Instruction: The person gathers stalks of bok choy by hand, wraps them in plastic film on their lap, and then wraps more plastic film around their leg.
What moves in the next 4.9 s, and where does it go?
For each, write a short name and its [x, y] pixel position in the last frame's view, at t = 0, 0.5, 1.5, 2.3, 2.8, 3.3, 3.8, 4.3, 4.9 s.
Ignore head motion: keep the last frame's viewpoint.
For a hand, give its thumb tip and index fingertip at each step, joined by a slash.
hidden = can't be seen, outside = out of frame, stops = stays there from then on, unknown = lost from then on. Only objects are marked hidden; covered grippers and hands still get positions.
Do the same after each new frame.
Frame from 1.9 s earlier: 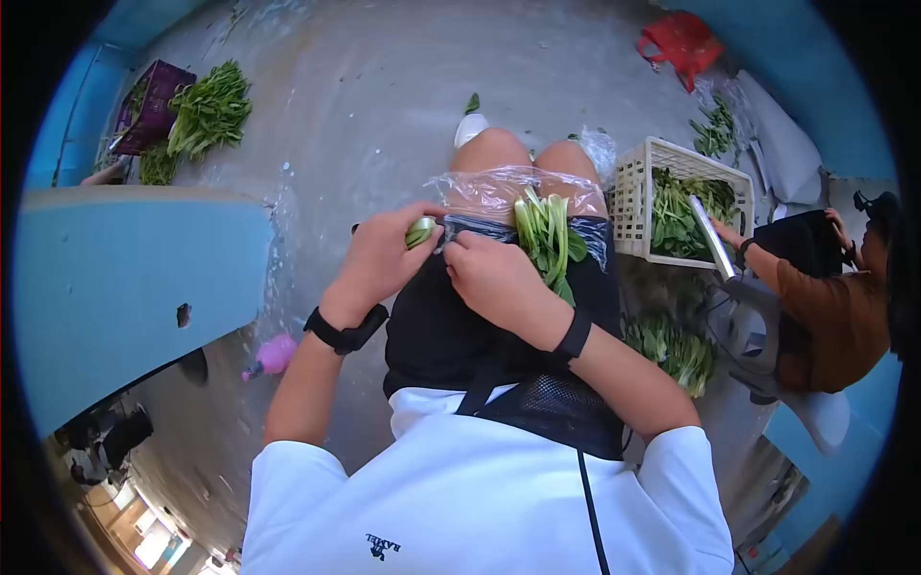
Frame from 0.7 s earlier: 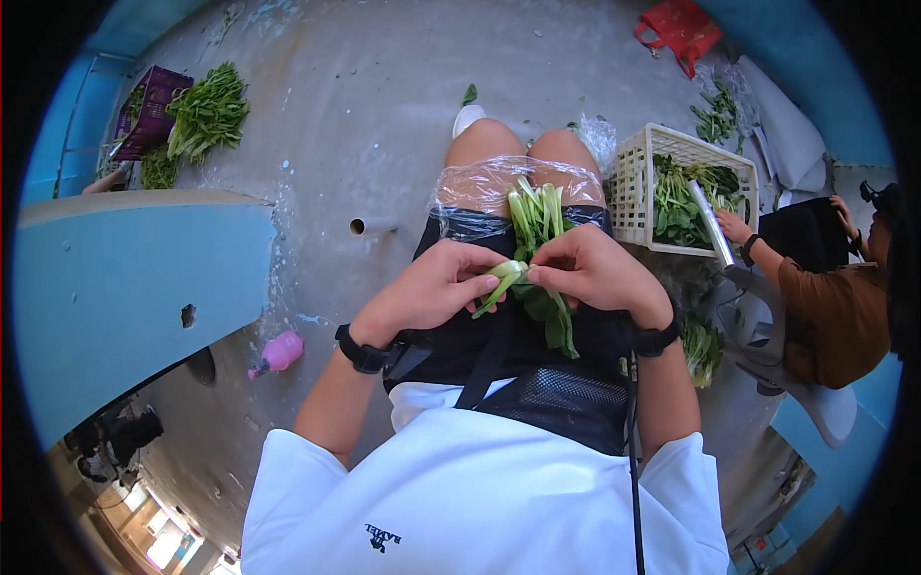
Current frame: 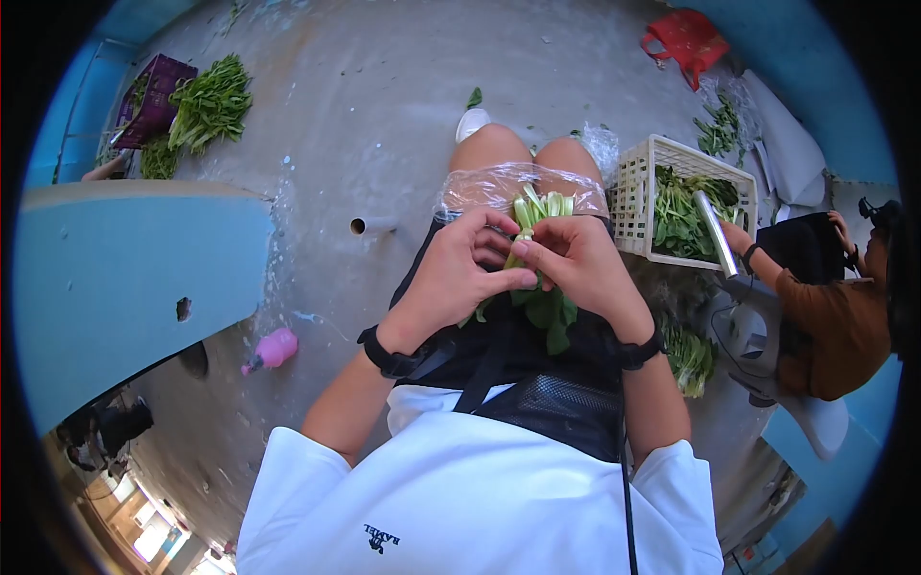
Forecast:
sheet of clear plastic film: [511, 190] [511, 190] [511, 190] [511, 190] [511, 190] [511, 190] [511, 190] [511, 190] [546, 178]
small bok choy head: [515, 259] [522, 269] [518, 274] [551, 212] hidden hidden hidden hidden hidden
left hand: [525, 274]/[514, 232] [508, 275]/[510, 261] [497, 273]/[496, 262] [552, 214]/[540, 193] [540, 264]/[546, 242] [561, 274]/[554, 262] [515, 242]/[524, 237] [556, 269]/[543, 240] [520, 189]/[529, 179]
right hand: [517, 243]/[529, 252] [536, 280]/[550, 298] [521, 286]/[541, 302] [578, 223]/[562, 216] [578, 232]/[573, 233] [562, 260]/[564, 276] [573, 220]/[570, 226] [564, 236]/[560, 241] [544, 221]/[547, 217]

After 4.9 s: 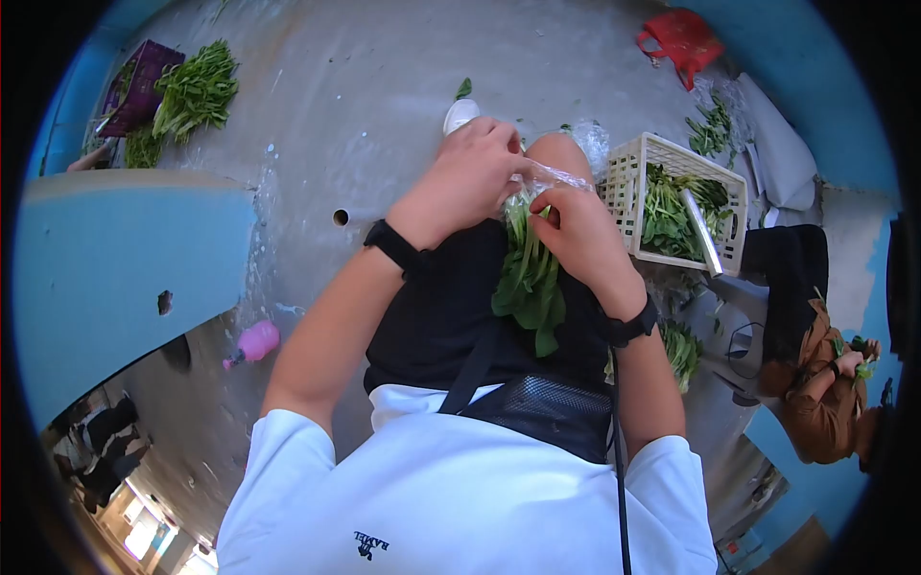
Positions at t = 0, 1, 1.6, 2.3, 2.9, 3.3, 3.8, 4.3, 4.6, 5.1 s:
sheet of clear plastic film: [541, 175] [486, 188] [489, 191] [503, 190] [526, 190] stops
small bok choy head: hidden hidden hidden hidden [505, 244] [492, 247] [483, 255] [439, 288] [398, 300] [518, 286]
left hand: [511, 185]/[521, 175] [468, 237]/[455, 234] [460, 245]/[448, 224] [467, 232]/[454, 182] [501, 240]/[494, 230] [486, 239]/[472, 230] [463, 246]/[462, 233] [420, 286]/[424, 269] [350, 282]/[361, 263] [513, 298]/[512, 253]
right hand: [535, 219]/[539, 215] [505, 222]/[514, 210] [503, 239]/[507, 225] [502, 221]/[512, 211] [508, 240]/[506, 234] [499, 222]/[492, 216] [518, 227]/[522, 204] [473, 305]/[467, 280] [494, 299]/[486, 268] [499, 313]/[498, 298]

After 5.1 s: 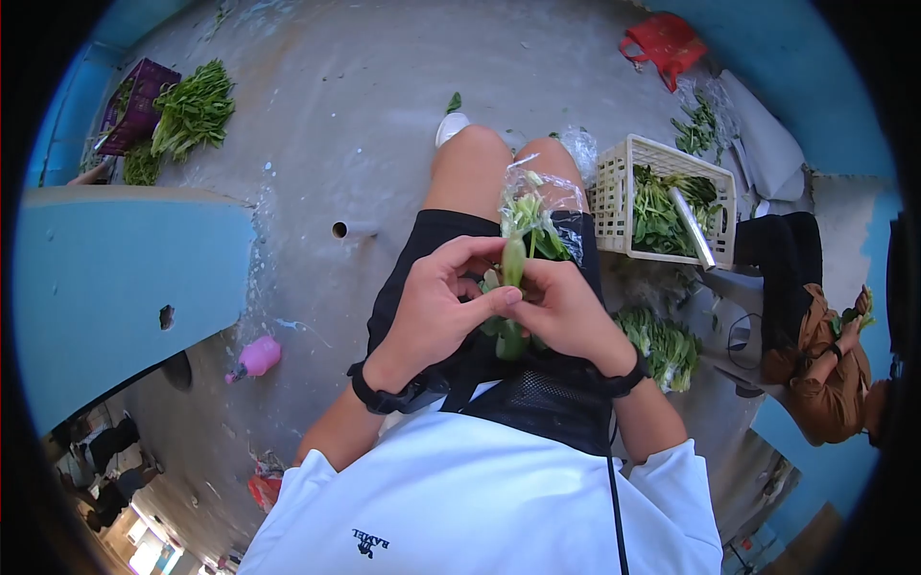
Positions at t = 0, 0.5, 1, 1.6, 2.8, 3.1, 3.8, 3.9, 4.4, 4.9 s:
bunch of bok choy stalks: [532, 237] [532, 237] [542, 269] [528, 259] stops
sheet of clear plastic film: [540, 194] [540, 194] [544, 189] [497, 201] [499, 188] [486, 186] [504, 201] [503, 202] [499, 184] [499, 184]
small bok choy head: [512, 276] [649, 215] [627, 219] [618, 174] [560, 114] [572, 145] [608, 204] [620, 199] [573, 221] [589, 206]
left hand: [508, 287]/[504, 245] [483, 247]/[471, 220] [547, 226]/[527, 202] [423, 263]/[416, 268] [443, 208]/[425, 229] [440, 222]/[424, 226] [438, 241]/[417, 231] [423, 225]/[395, 214] [496, 246]/[496, 234] [481, 250]/[482, 235]
right hand: [496, 304]/[493, 291] [635, 236]/[626, 234] [606, 225]/[600, 231] [595, 175]/[604, 199] [547, 136]/[562, 135] [552, 182]/[576, 174] [580, 241]/[601, 230] [587, 230]/[614, 218] [556, 246]/[571, 227] [566, 223]/[578, 221]

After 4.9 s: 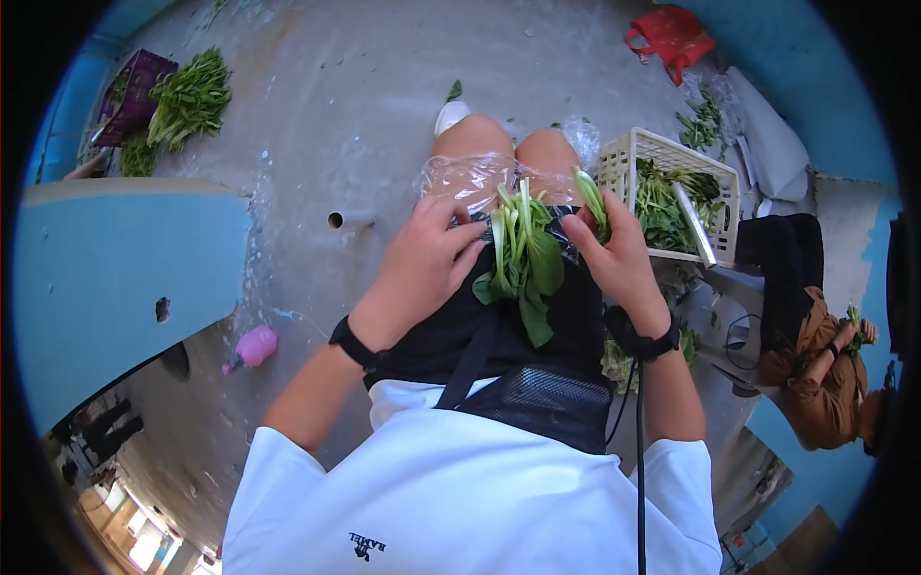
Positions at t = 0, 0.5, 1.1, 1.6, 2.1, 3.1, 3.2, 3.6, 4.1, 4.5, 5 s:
small bok choy head: [591, 203] [523, 260] [473, 236] [501, 258] [520, 270] [476, 222] hidden hidden hidden hidden hidden
left hand: [478, 246]/[479, 231] [534, 267]/[533, 265] [480, 235]/[490, 236] [502, 247]/[526, 248] [505, 273]/[502, 264] [465, 231]/[467, 219] [490, 229]/[483, 213] [513, 253]/[513, 220] [422, 179]/[402, 170] [436, 219]/[418, 228] [425, 211]/[413, 232]
right hand: [568, 220]/[580, 218] [559, 247]/[558, 239] [553, 236]/[555, 251] [502, 228]/[502, 237] [519, 279]/[548, 289] [549, 253]/[562, 269] [562, 232]/[563, 247] [546, 208]/[564, 234] [537, 194]/[562, 206] [564, 204]/[579, 204] [574, 184]/[584, 188]

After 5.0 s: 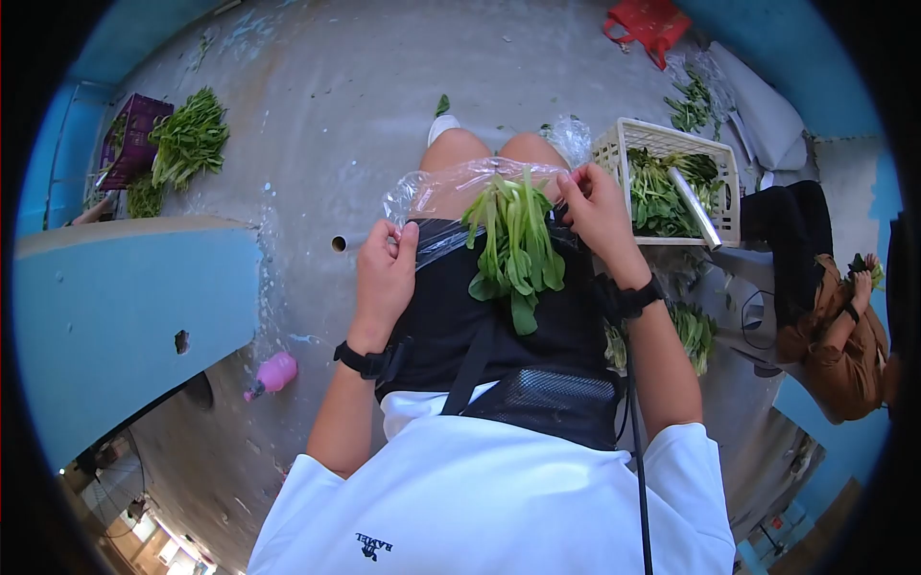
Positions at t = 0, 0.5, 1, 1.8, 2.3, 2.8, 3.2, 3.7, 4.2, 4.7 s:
sheet of clear plastic film: [479, 198] [485, 202] [490, 176] [466, 197] [465, 196] [468, 192] [469, 195] stops
left hand: [412, 227]/[404, 248] [414, 226]/[396, 243] [492, 203]/[477, 192] [424, 254]/[417, 232] [426, 262]/[443, 227] [434, 243]/[434, 222] [434, 262]/[428, 211] stops
right hand: [555, 182]/[567, 185] [560, 190]/[570, 185] [545, 186]/[551, 181] [509, 183]/[515, 173] [510, 181]/[517, 175] [513, 178]/[513, 171] [514, 191]/[518, 180] [511, 182]/[515, 178] [501, 149]/[503, 146] [527, 99]/[524, 87]

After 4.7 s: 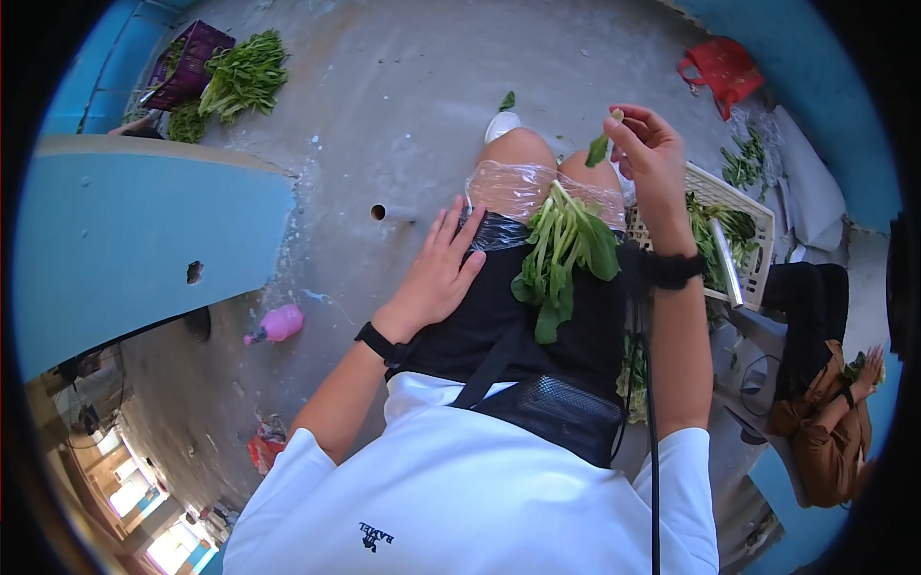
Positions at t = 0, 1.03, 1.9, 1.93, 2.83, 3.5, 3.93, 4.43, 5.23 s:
right hand: [609, 123]/[608, 110] [611, 185]/[618, 205] [576, 251]/[604, 257] [576, 253]/[603, 257] [587, 248]/[596, 253] [613, 220]/[616, 215] [597, 237]/[593, 221] [598, 218]/[597, 209] [582, 236]/[588, 217]

